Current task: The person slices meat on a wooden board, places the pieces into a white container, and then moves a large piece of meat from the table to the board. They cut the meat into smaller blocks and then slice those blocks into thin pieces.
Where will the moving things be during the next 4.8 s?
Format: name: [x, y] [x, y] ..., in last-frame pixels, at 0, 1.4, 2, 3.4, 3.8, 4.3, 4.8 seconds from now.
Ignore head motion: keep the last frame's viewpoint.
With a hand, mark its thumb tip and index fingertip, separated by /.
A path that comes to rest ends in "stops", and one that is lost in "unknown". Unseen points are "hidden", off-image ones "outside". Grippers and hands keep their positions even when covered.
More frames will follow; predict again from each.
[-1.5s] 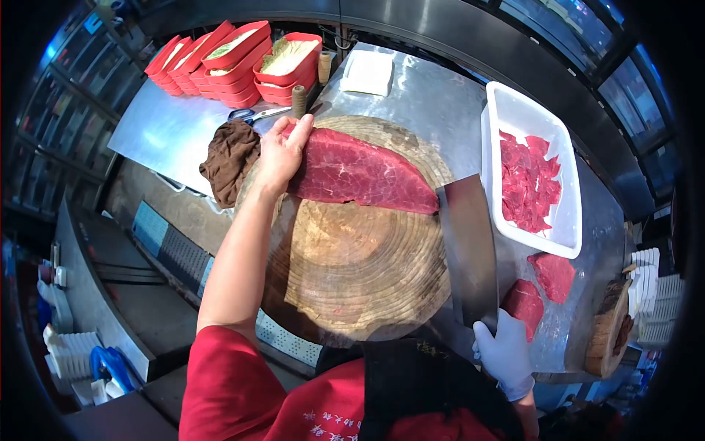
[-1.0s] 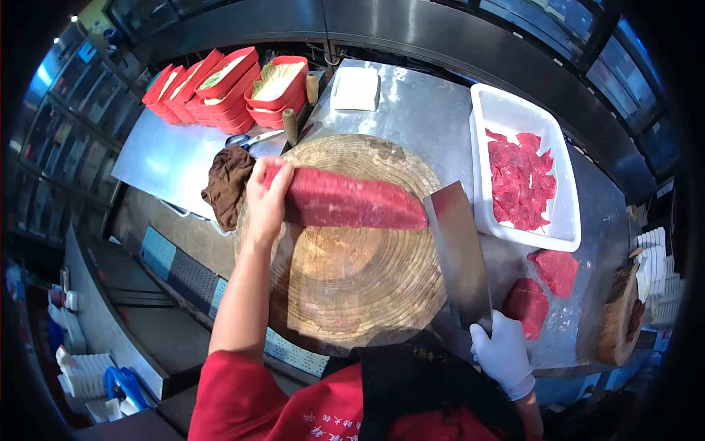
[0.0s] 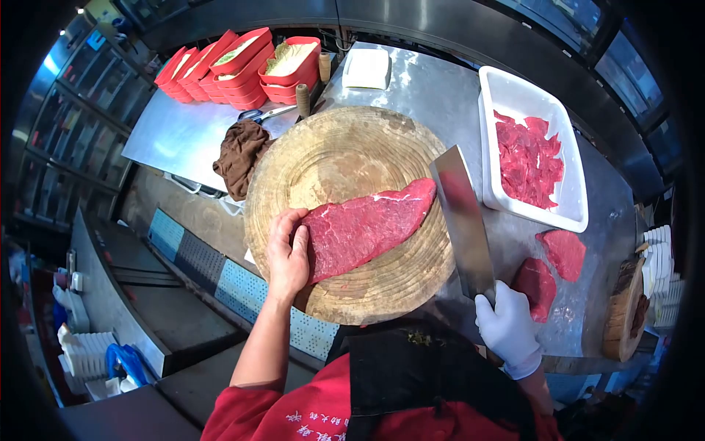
steel cleaver: [464, 220] [377, 202] [367, 215] [456, 278] [470, 218] [406, 219] [364, 269]
thick block of raw beef: [358, 230] [355, 241] [355, 241] [322, 254] [331, 256] [338, 255] [338, 260]
left hand: [303, 229]/[303, 214] [347, 142]/[356, 136] [335, 156]/[333, 168] [305, 290]/[316, 225] [297, 258]/[332, 229] [356, 293]/[329, 233] [367, 289]/[341, 246]
right hand: [480, 298]/[489, 303] [432, 289]/[451, 287] [422, 290]/[429, 283] [506, 345]/[515, 341] [503, 301]/[510, 307] [461, 304]/[473, 305] [449, 330]/[460, 327]

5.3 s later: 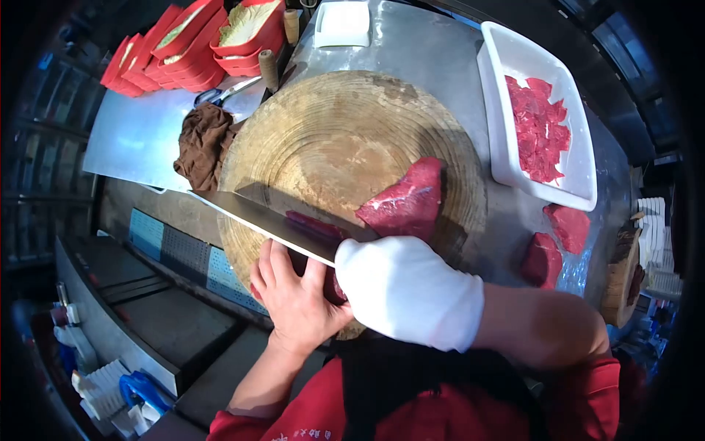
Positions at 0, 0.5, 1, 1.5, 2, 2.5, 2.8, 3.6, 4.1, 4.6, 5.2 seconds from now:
steel cleaver: [270, 224] [368, 225] [365, 276] [277, 236] [362, 224] [360, 296] [360, 298] [279, 232] [345, 269] [334, 278] [361, 253]
thick block of raw beef: [317, 256] [330, 267] [336, 274] [327, 268] [340, 275] [334, 266] [332, 258] [329, 276] [344, 286] [338, 294] [336, 282]
stack of thin beef slices: hidden [327, 191] [330, 201] [330, 201] [341, 208] stops
left hand: [358, 286]/[323, 242] [361, 291]/[319, 253] [371, 298]/[332, 254] [367, 294]/[333, 253] [371, 295]/[335, 261] [367, 298]/[335, 267] [366, 298]/[333, 267] [354, 291]/[329, 256] [370, 298]/[334, 258] [369, 307]/[334, 265] [361, 290]/[323, 263]
right hand: [361, 296]/[363, 279] [463, 306]/[469, 298] [465, 336]/[476, 331] [377, 305]/[383, 296] [462, 321]/[480, 319] [457, 346]/[468, 330] [463, 352]/[471, 334] [369, 300]/[378, 293] [462, 329]/[470, 326] [436, 326]/[445, 318] [460, 313]/[464, 305]

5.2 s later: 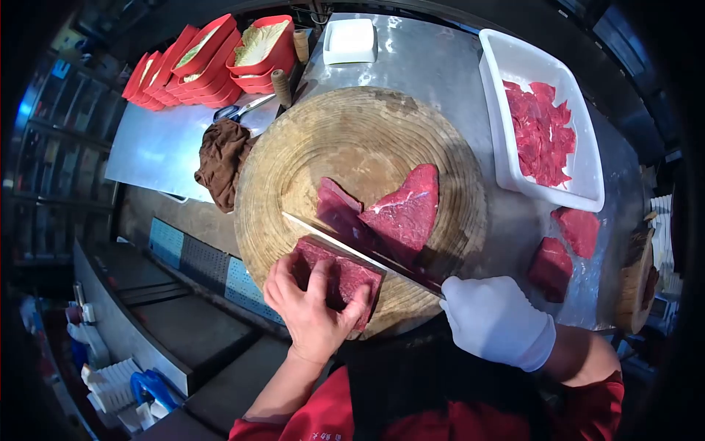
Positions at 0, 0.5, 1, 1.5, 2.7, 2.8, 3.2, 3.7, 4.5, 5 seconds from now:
steel cleaver: [361, 254] [357, 289] [281, 240] [348, 263] [350, 261] [349, 264] [354, 294] [276, 245] [358, 297] [343, 292]
thick block of raw beef: [339, 281] [337, 259] [328, 291] [340, 288] [339, 286] [340, 289] [340, 264] stops
left hand: [363, 290]/[327, 262] [362, 293]/[331, 264] [341, 280]/[309, 255] [352, 287]/[325, 264] [348, 286]/[323, 265] [347, 286]/[324, 268] [352, 295]/[328, 273] [345, 285]/[320, 261] [347, 292]/[331, 275] [345, 295]/[317, 271]
right hand: [456, 312]/[460, 304] [461, 335]/[470, 329] [368, 294]/[378, 289] [444, 317]/[456, 313] [438, 315]/[442, 307] [444, 321]/[450, 317] [458, 337]/[469, 338] [359, 301]/[368, 289] [468, 340]/[476, 342] [448, 331]/[456, 319]

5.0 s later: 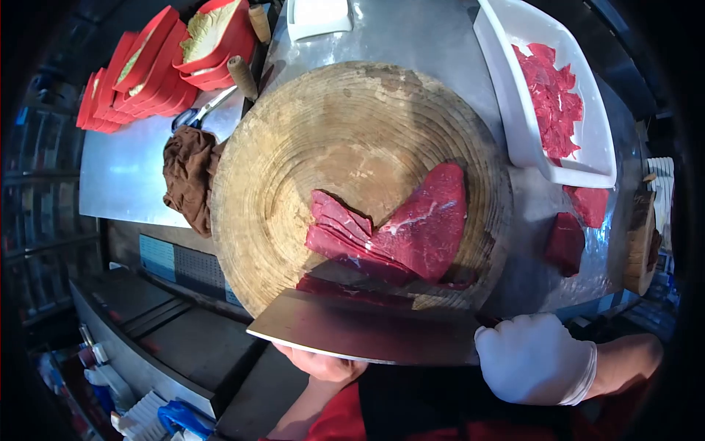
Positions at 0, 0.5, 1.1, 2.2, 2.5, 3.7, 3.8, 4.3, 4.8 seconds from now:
steel cleaver: [363, 330] [326, 313] [374, 337] [250, 299] [361, 310] [350, 322] [367, 303] [378, 342] [257, 300]
thick block of raw beef: [350, 295] [353, 336] [349, 294] [359, 326] [362, 334] [360, 342] [356, 330] [351, 300] [337, 330]
left hand: [365, 329]/[329, 309] [358, 321]/[336, 309] [363, 334]/[332, 315] [356, 322]/[331, 304] [352, 319]/[338, 312] [345, 321]/[334, 317] [344, 321]/[338, 318] [352, 329]/[337, 324] [350, 320]/[329, 312]
right hand: [485, 357]/[494, 346] [435, 346]/[444, 342] [492, 363]/[495, 346] [351, 347]/[360, 339] [477, 339]/[482, 336] [453, 347]/[463, 339] [481, 338]/[482, 326] [498, 358]/[512, 360] [378, 343]/[382, 331]

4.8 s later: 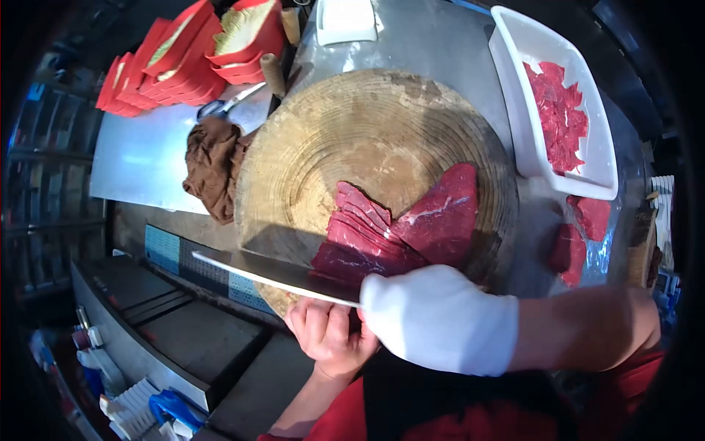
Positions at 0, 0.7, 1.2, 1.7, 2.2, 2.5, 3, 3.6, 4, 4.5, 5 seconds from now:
steel cleaver: [281, 276] [406, 331] [363, 325] [360, 292] [389, 329] [354, 321] [327, 305] [528, 231] [566, 247] [560, 263] [546, 253]
thick block of raw beef: [352, 314] [373, 295] [363, 298] [371, 319] [364, 291] [359, 290] [372, 333] [377, 319] [324, 267] [333, 141] [333, 141]
stack of thin beef slices: [361, 236] [361, 236] [361, 236] [361, 236] [361, 236] [361, 236] [361, 236] [361, 236] [361, 236] [379, 243] [369, 282]
left hand: [366, 306]/[347, 295] [366, 314]/[348, 301] [362, 319]/[343, 302] [354, 304]/[350, 305] [366, 316]/[350, 309] [361, 326]/[330, 312] [360, 307]/[343, 299] [351, 344]/[373, 296] [310, 302]/[305, 240] [385, 287]/[395, 221] [383, 299]/[392, 269]
right hand: [394, 323]/[399, 311] [509, 351]/[520, 350] [482, 342]/[488, 327] [461, 328]/[465, 319] [505, 351]/[517, 350] [478, 344]/[488, 338] [423, 347]/[434, 335] [548, 302]/[538, 296] [566, 319]/[557, 311] [557, 333]/[550, 328] [547, 320]/[542, 318]

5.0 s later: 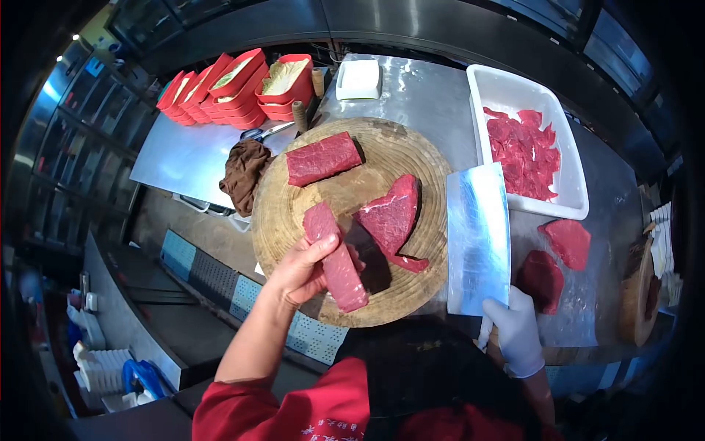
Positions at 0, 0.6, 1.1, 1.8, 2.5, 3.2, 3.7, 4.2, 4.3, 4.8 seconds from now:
steel cleaver: [478, 239] [468, 226] [469, 226] [468, 227] [465, 225] [526, 267] [539, 278] [501, 224] [488, 197] [438, 182]
thick block of raw beef: [323, 159] [323, 159] [323, 159] [323, 159] [323, 159] [323, 159] [341, 161] [348, 157] [354, 180] [389, 251]
triangular piece of raw beef: [391, 215] [391, 215] [391, 215] [391, 215] [343, 203] [339, 217] stops
stack of thin beef slices: [335, 256] [365, 275] [363, 272] [517, 150] stops
left hand: [331, 241]/[345, 232] [361, 287]/[368, 250] [373, 285]/[375, 244] [411, 126]/[403, 100] [349, 207]/[327, 168] [388, 255]/[394, 233] [376, 155]/[365, 105] [342, 183]/[342, 131] [363, 208]/[352, 145] [397, 274]/[391, 243]
right hand: [487, 302]/[484, 302] [473, 298]/[478, 297] [473, 298]/[479, 299] [470, 300]/[482, 301] [471, 301]/[484, 300] [520, 324]/[513, 324] [528, 334]/[521, 334] [499, 293]/[498, 295] [491, 275]/[495, 280] [460, 260]/[470, 257]

